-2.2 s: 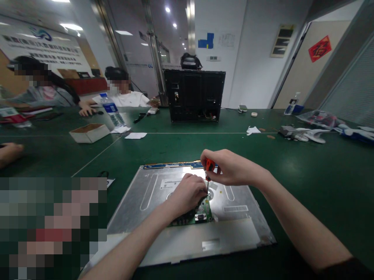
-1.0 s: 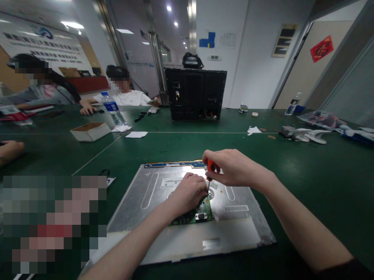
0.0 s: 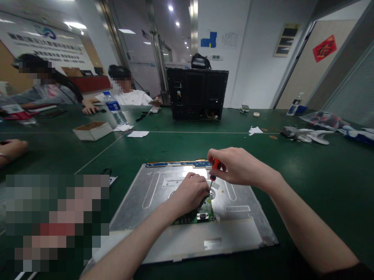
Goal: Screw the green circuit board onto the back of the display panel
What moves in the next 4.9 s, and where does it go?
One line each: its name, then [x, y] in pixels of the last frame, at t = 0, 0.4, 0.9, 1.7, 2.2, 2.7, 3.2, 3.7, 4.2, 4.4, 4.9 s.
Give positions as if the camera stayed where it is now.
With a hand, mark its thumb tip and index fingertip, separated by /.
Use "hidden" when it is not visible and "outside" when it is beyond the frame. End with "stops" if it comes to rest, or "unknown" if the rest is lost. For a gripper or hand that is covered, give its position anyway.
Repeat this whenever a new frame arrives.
right hand: [170, 173]/[169, 168] [175, 176]/[170, 170] [174, 175]/[168, 169] [171, 176]/[167, 167] [172, 175]/[168, 167] [173, 175]/[168, 169] [176, 177]/[168, 171] [177, 178]/[168, 170] [173, 179]/[168, 172] [178, 181]/[167, 175] [176, 179]/[171, 174]

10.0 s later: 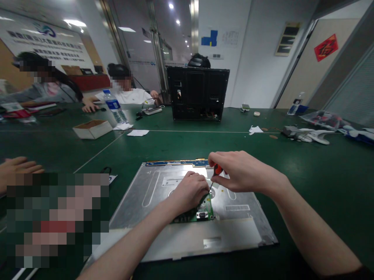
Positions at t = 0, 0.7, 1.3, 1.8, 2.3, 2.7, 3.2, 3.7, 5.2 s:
right hand: [172, 179]/[171, 172] [177, 178]/[170, 173] [176, 179]/[169, 174] [173, 180]/[168, 170] [172, 176]/[165, 165] [174, 175]/[167, 166] [175, 176]/[169, 169] stops

